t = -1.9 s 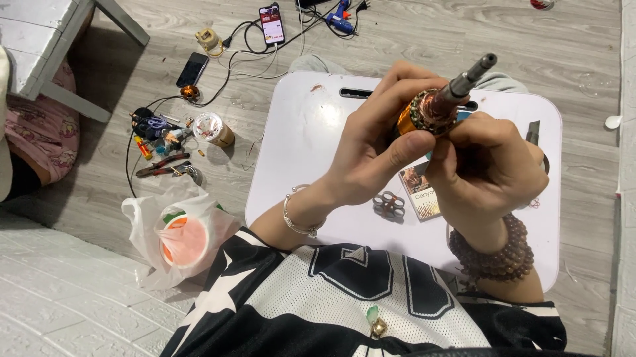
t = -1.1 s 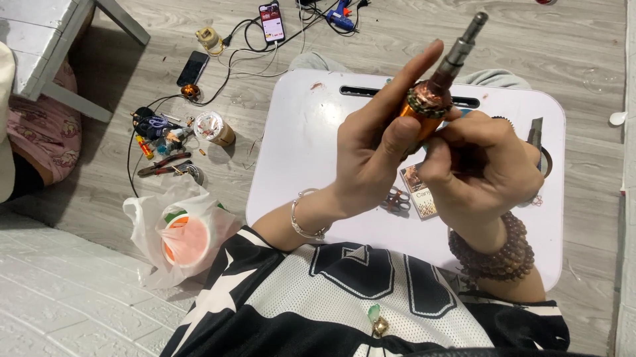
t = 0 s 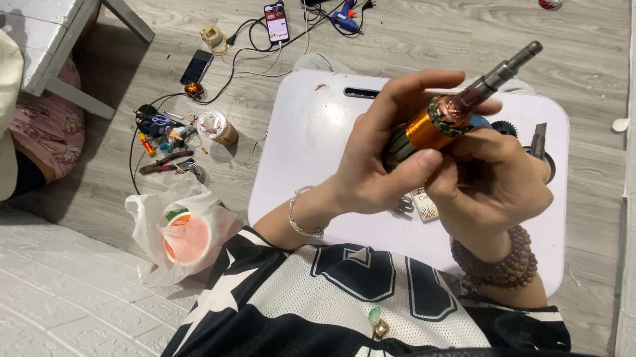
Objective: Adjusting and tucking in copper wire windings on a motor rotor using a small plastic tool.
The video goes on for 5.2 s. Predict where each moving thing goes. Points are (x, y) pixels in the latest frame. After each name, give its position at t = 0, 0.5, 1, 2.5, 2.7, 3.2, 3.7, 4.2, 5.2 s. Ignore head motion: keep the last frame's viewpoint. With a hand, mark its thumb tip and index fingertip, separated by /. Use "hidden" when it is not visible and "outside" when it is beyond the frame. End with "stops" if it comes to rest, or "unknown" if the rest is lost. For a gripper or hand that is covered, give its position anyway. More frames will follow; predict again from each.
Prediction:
motor rotor with copper windings: (435, 125) (435, 127) (409, 132) (410, 147) (413, 152) (417, 152) (410, 159) (413, 177) (440, 160)
left hand: (436, 154)/(452, 75) (420, 132)/(458, 94) (386, 125)/(420, 108) (403, 157)/(407, 128) (403, 170)/(411, 127) (421, 168)/(426, 134) (409, 171)/(416, 146) (406, 190)/(417, 162) (433, 174)/(440, 142)
right hand: (443, 155)/(459, 145) (442, 157)/(457, 142) (412, 149)/(414, 125) (405, 165)/(409, 134) (412, 168)/(407, 148) (430, 154)/(423, 168) (412, 163)/(414, 176) (409, 181)/(424, 195) (441, 175)/(440, 179)

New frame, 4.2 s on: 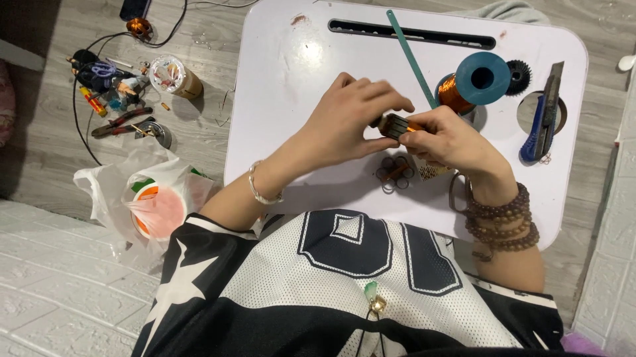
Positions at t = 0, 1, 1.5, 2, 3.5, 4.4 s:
motor rotor with copper windings: (402, 128) (435, 104) (509, 179) (437, 113) (385, 85) (389, 85)
left hand: (394, 144)/(408, 109) (425, 121)/(436, 80) (493, 206)/(520, 161) (431, 117)/(447, 94) (361, 96)/(389, 60) (378, 101)/(395, 57)
right hand: (398, 134)/(415, 150) (436, 123)/(435, 128) (504, 192)/(502, 192) (443, 138)/(440, 137) (395, 105)/(396, 111) (393, 106)/(397, 111)

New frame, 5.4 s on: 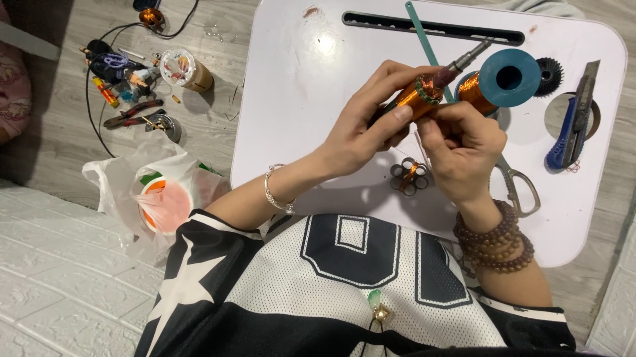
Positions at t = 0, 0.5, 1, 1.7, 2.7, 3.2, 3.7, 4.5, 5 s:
left hand: (408, 112)/(434, 70) (405, 100)/(428, 72) (409, 97)/(431, 69) (404, 100)/(425, 69) (405, 113)/(430, 75) (406, 122)/(427, 79) (411, 123)/(430, 85) (404, 117)/(428, 74) (395, 125)/(424, 77)
right hand: (424, 121)/(425, 121) (418, 118)/(423, 120) (419, 115)/(421, 120) (419, 109)/(420, 113) (423, 120)/(427, 125) (421, 121)/(424, 126) stops

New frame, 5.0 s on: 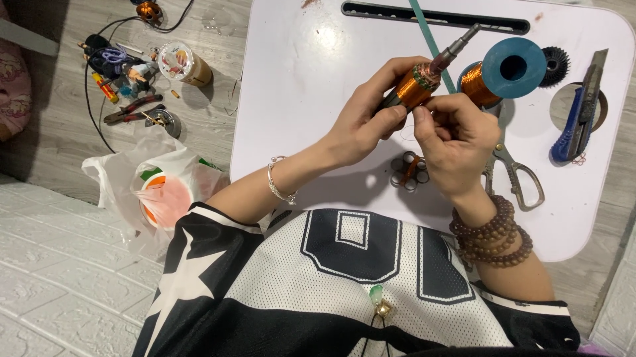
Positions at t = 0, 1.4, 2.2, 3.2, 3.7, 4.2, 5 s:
motor rotor with copper windings: (416, 86) (413, 91) (420, 85) (423, 82) stops
left hand: (396, 116)/(426, 65) (410, 122)/(433, 80) (411, 105)/(434, 74) (412, 106)/(430, 64) (416, 100)/(433, 54) (404, 111)/(431, 60) (406, 93)/(431, 56)
right hand: (420, 109)/(422, 114) (417, 114)/(420, 117) (423, 107)/(426, 110) (426, 106)/(429, 111) (437, 100)/(436, 102) (428, 106)/(430, 109) (425, 101)/(427, 106)

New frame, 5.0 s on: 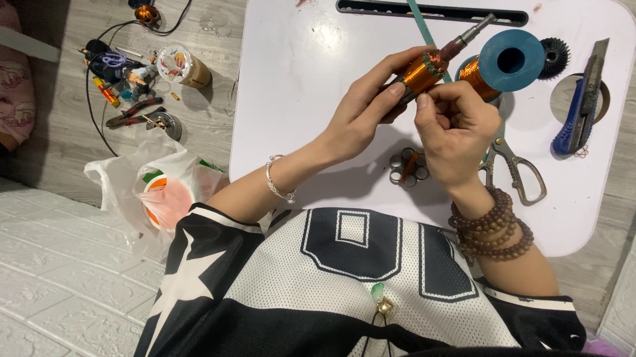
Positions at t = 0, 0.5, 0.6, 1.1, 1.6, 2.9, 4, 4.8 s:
motor rotor with copper windings: (422, 74) (411, 80) (411, 80) (409, 81) (408, 82) (410, 80) (423, 77) (417, 77)
left hand: (402, 89)/(426, 50) (402, 101)/(416, 58) (402, 102)/(417, 61) (401, 110)/(416, 62) (397, 107)/(418, 63) (397, 107)/(420, 59) (407, 89)/(428, 54) (410, 97)/(424, 58)
right hand: (422, 96)/(424, 101) (416, 101)/(418, 107) (414, 104)/(416, 111) (415, 103)/(417, 108) (413, 106)/(416, 110) (414, 104)/(416, 107) (420, 102)/(424, 105) (420, 103)/(421, 106)

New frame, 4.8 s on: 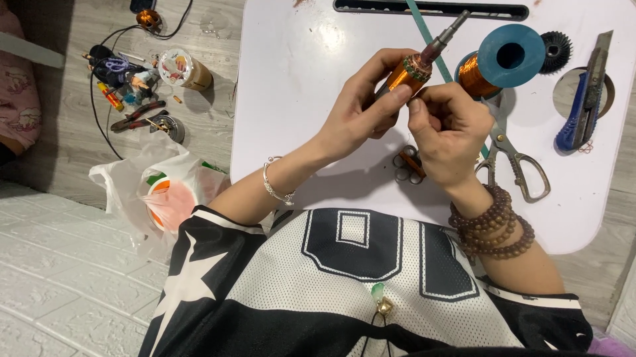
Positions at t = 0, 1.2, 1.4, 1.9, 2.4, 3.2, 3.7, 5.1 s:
motor rotor with copper windings: (409, 76) (407, 80) (408, 80) (411, 79) (408, 84) (400, 91) (402, 91) (405, 90)
left hand: (403, 96)/(417, 57) (391, 105)/(413, 57) (392, 106)/(415, 59) (399, 91)/(422, 56) (391, 110)/(415, 61) (390, 109)/(412, 70) (394, 116)/(415, 73) (393, 105)/(416, 63)
right hand: (414, 102)/(416, 105) (413, 102)/(415, 105) (416, 102)/(418, 104) (414, 103)/(416, 106) (411, 106)/(414, 110) (405, 114)/(408, 116) stops

